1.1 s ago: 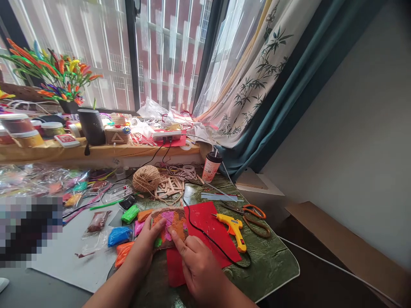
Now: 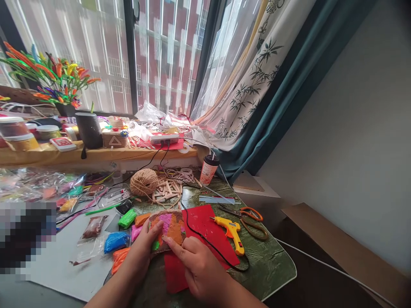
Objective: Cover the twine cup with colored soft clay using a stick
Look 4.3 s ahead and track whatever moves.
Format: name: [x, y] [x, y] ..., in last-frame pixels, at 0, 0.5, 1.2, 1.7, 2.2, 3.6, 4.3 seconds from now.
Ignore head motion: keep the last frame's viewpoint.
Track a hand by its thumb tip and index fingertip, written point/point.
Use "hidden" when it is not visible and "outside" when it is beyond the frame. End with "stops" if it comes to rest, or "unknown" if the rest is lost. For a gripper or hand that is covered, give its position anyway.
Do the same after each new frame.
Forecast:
clay-covered twine cup: [167, 229] [168, 232] [169, 233] [169, 232] [168, 231] [170, 235] [173, 240]
left hand: [165, 220]/[161, 214] [166, 220]/[165, 215] [167, 222]/[167, 214] [167, 220]/[167, 213] [167, 220]/[167, 215] [168, 223]/[172, 217] [172, 230]/[173, 219]
right hand: [182, 261]/[164, 237] [184, 256]/[166, 234] [183, 261]/[163, 246] [183, 261]/[160, 248] [185, 255]/[161, 244] [184, 254]/[163, 244] [183, 262]/[168, 263]

